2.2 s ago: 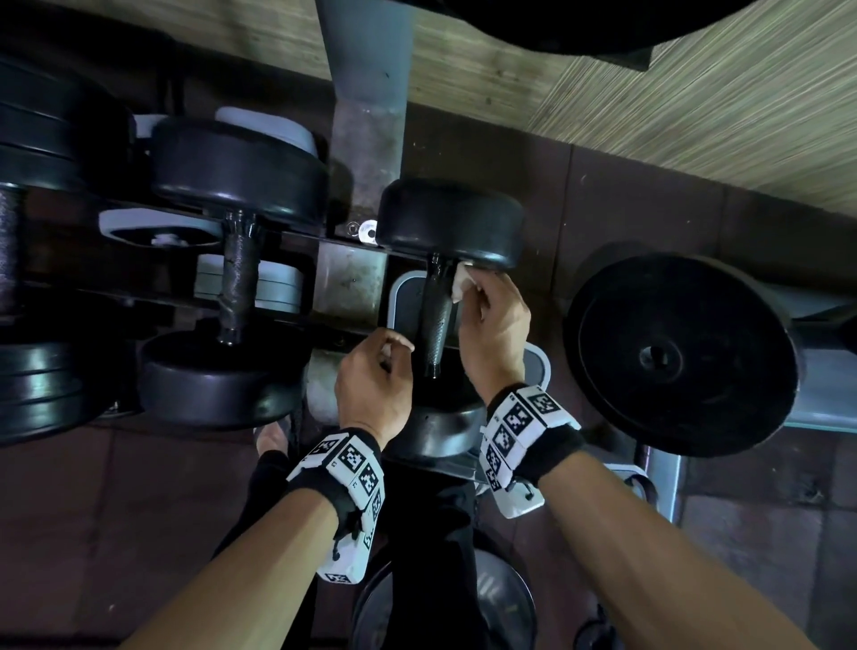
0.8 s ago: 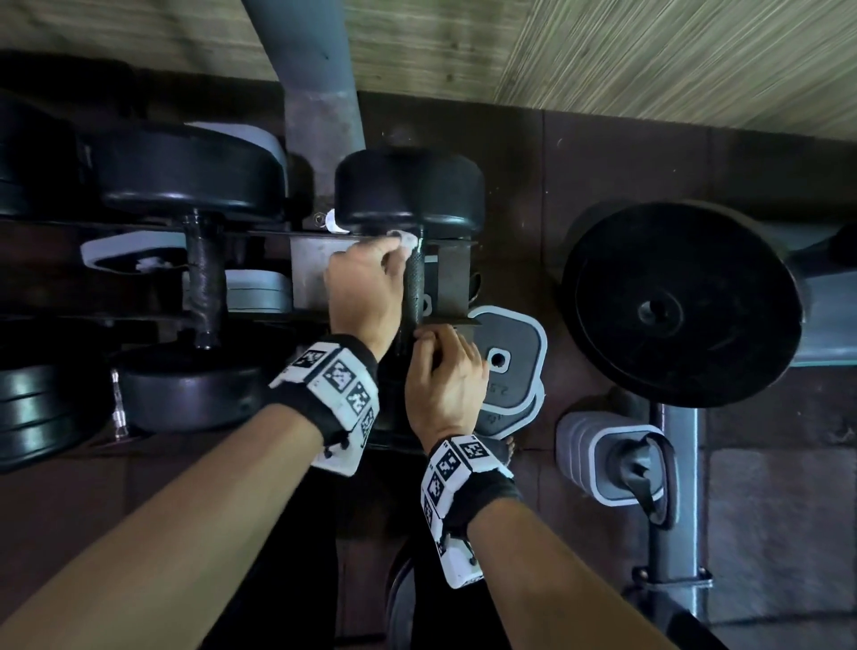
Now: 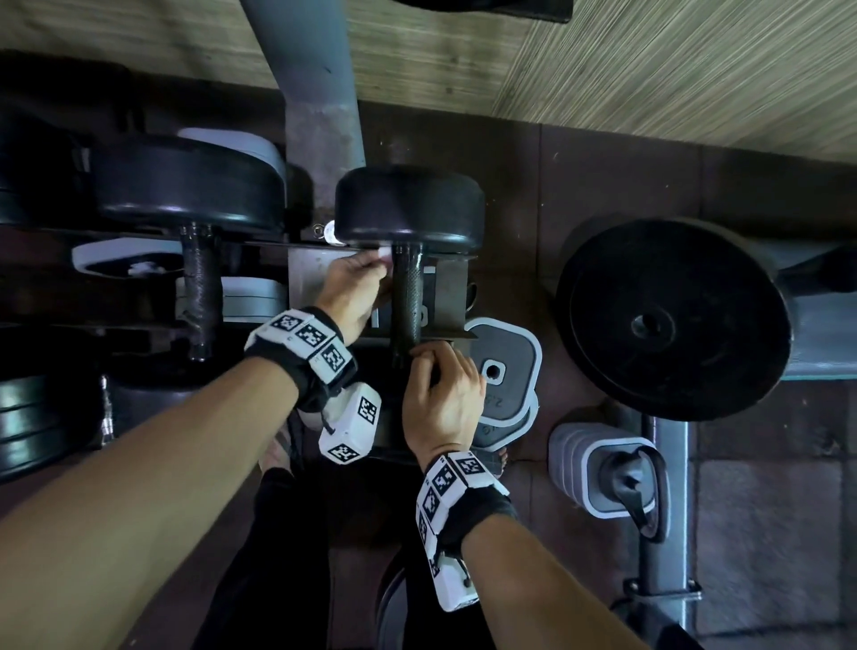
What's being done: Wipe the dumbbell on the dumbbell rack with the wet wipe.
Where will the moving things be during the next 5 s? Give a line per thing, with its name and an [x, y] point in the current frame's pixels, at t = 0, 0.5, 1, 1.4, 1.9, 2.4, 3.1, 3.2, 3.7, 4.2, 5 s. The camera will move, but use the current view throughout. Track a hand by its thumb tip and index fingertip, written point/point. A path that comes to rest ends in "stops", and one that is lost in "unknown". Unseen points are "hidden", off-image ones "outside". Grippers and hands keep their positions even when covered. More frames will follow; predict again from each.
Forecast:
white wet wipe: [383, 253] [384, 254] [412, 308] [430, 296] [432, 312] [433, 328] [432, 347] [433, 348] [430, 341] [414, 356] [392, 282]
left hand: [383, 267]/[394, 262] [380, 258]/[393, 273] [411, 296]/[409, 293] [234, 336]/[229, 315] [235, 336]/[219, 323] stops
right hand: [427, 359]/[409, 361] [427, 359]/[409, 362] [432, 313]/[423, 314] [432, 286]/[425, 296] [434, 285]/[423, 291] [433, 327]/[425, 330] [431, 346]/[424, 349] [434, 350]/[424, 351] [434, 347]/[420, 338] [419, 361]/[401, 350] [406, 279]/[387, 272]

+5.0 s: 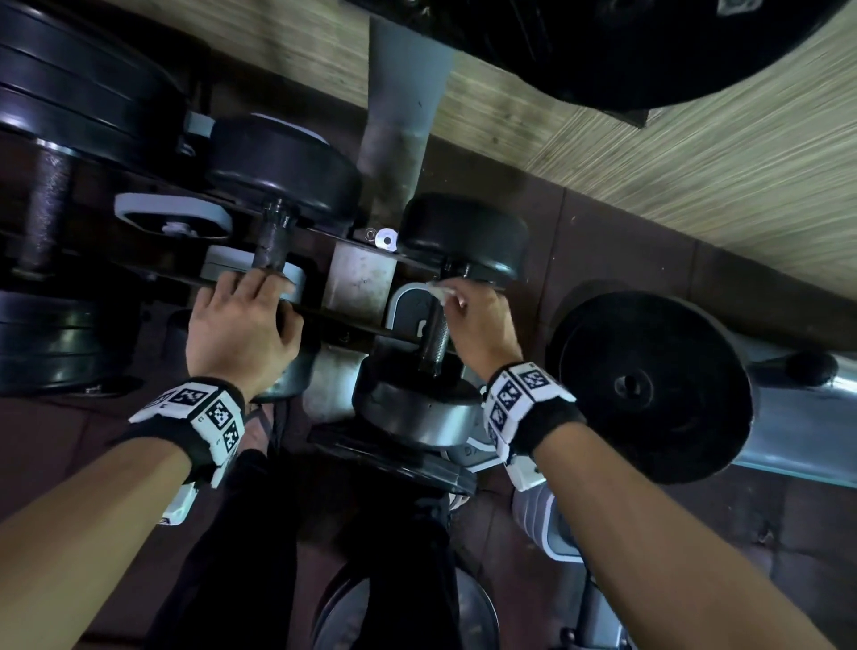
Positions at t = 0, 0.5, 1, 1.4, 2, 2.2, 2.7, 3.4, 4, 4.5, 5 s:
white wet wipe: [439, 292] [440, 348] [435, 287] [427, 281] [417, 311] hidden hidden hidden hidden hidden [376, 371]
left hand: [288, 310]/[283, 293] [431, 364]/[441, 333] [424, 292]/[432, 297] [422, 287]/[429, 297] [419, 309]/[425, 317] [417, 327]/[418, 340] [414, 304]/[423, 301] [415, 328]/[424, 339] [417, 295]/[427, 291] [403, 352]/[418, 353] [374, 370]/[366, 362]
right hand: [452, 293]/[436, 283] [455, 347]/[444, 340] [467, 345]/[455, 344] [462, 348]/[447, 357] [457, 353]/[440, 360] [456, 354]/[439, 360] [454, 355]/[438, 363] [449, 358]/[436, 362] [453, 357]/[439, 360] [459, 359]/[442, 361] [409, 355]/[407, 348]

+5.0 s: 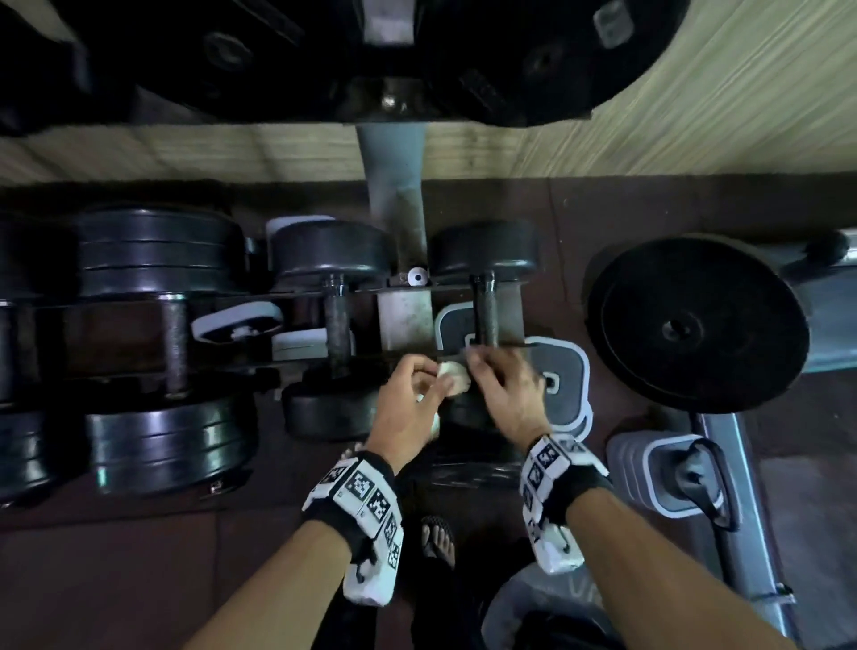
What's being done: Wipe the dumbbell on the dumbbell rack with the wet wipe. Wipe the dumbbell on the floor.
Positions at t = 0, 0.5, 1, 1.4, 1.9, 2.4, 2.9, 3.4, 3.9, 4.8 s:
white wet wipe: [454, 378] hidden hidden hidden hidden hidden [195, 484] [174, 454] [169, 438] [194, 439]
small chrome dumbbell with black end plates: hidden [210, 461] [210, 461] [210, 461] [210, 461] [210, 461] [210, 461] [170, 473] [175, 464] [158, 471]

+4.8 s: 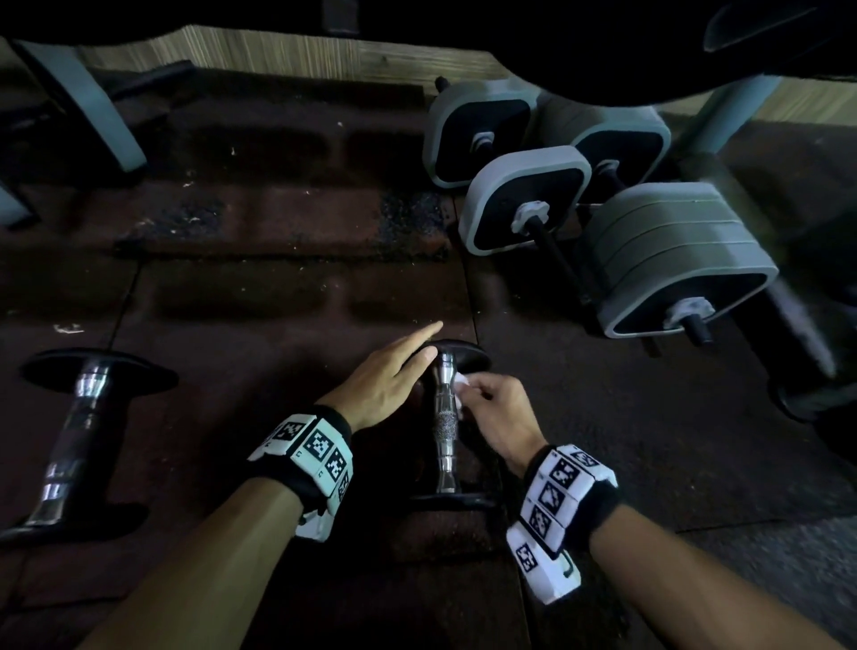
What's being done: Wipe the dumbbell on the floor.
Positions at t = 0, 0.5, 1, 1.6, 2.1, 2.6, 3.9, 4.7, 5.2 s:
white wet wipe: [459, 387] [434, 381] [450, 398] [426, 387] [474, 411] [460, 472] hidden [476, 386] [458, 463]
left hand: [432, 350]/[443, 322] [431, 350]/[441, 323] [444, 412]/[448, 393] [427, 377]/[438, 392] [437, 430]/[437, 409] [402, 440]/[414, 433] [431, 476]/[434, 477] [417, 442]/[423, 447] [402, 448]/[427, 452]
right hand: [460, 384]/[459, 403] [451, 391]/[438, 385] [451, 399]/[460, 378] [468, 390]/[464, 378] [489, 410]/[487, 411] [459, 480]/[452, 487] [479, 438]/[457, 445] [480, 388]/[482, 385] [462, 466]/[460, 459]

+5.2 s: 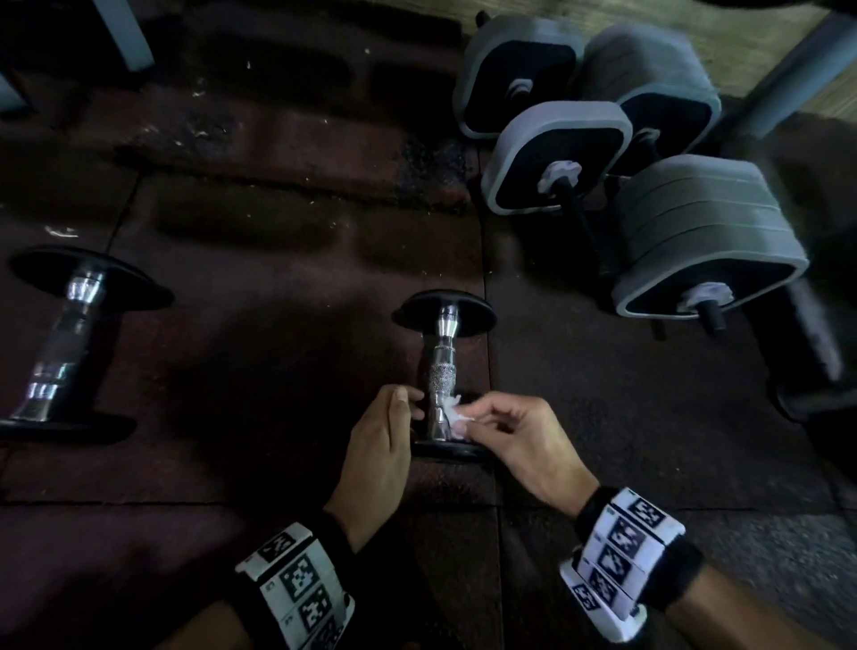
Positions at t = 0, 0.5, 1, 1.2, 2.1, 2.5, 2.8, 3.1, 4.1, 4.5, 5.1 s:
white wet wipe: [454, 415] [442, 359] [441, 336] [448, 415] [438, 404] [434, 338] [423, 357] [410, 340] [421, 416] [427, 351] [420, 389]
left hand: [400, 394]/[425, 401] [396, 394]/[420, 402] [400, 394]/[415, 400] [400, 395]/[413, 400] [441, 413]/[445, 393] [431, 337]/[426, 348] [418, 359]/[423, 352] [403, 329]/[396, 340] [424, 409]/[417, 435] [431, 340]/[430, 367] [424, 381]/[432, 406]
right hand: [458, 419]/[457, 412] [442, 366]/[432, 356] [440, 336]/[434, 329] [438, 403]/[427, 397] [444, 396]/[443, 381] [480, 361]/[462, 363] [479, 360]/[453, 365] [467, 361]/[449, 359] [468, 379]/[454, 363] stops

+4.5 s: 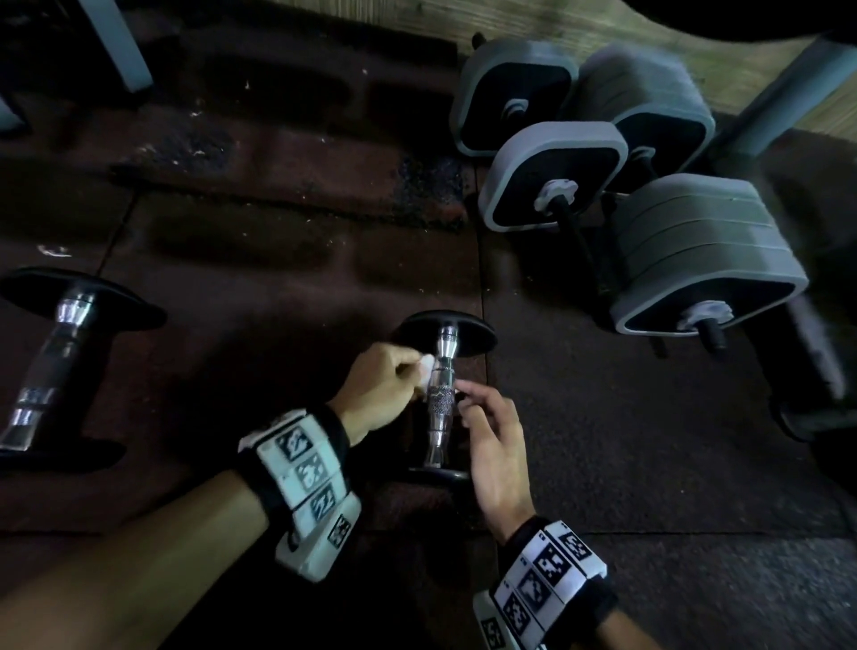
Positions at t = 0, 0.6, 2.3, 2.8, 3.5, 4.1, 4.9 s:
white wet wipe: [424, 371] [417, 411] hidden hidden outside [54, 309] [116, 343]
left hand: [428, 360]/[428, 388] [421, 403]/[429, 429] unknown

